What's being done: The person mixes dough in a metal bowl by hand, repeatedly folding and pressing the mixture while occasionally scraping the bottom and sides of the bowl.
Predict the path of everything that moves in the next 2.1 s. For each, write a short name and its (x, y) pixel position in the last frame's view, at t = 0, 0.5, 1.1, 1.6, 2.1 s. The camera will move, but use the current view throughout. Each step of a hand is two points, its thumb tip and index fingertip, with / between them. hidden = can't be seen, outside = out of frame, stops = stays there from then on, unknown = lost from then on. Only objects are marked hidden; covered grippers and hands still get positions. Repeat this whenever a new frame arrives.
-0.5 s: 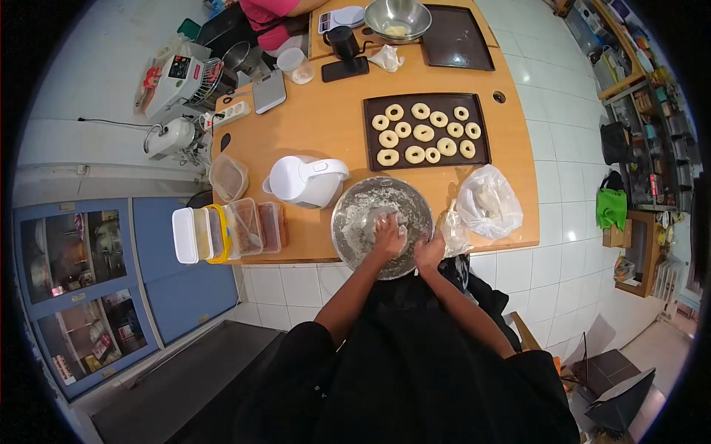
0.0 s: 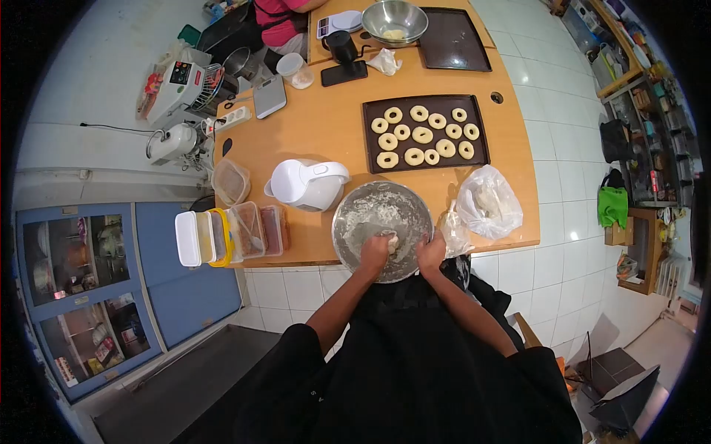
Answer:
left hand: (390, 244)/(393, 235) (387, 244)/(392, 228) (390, 244)/(396, 233) (389, 250)/(394, 229) (382, 242)/(383, 224)

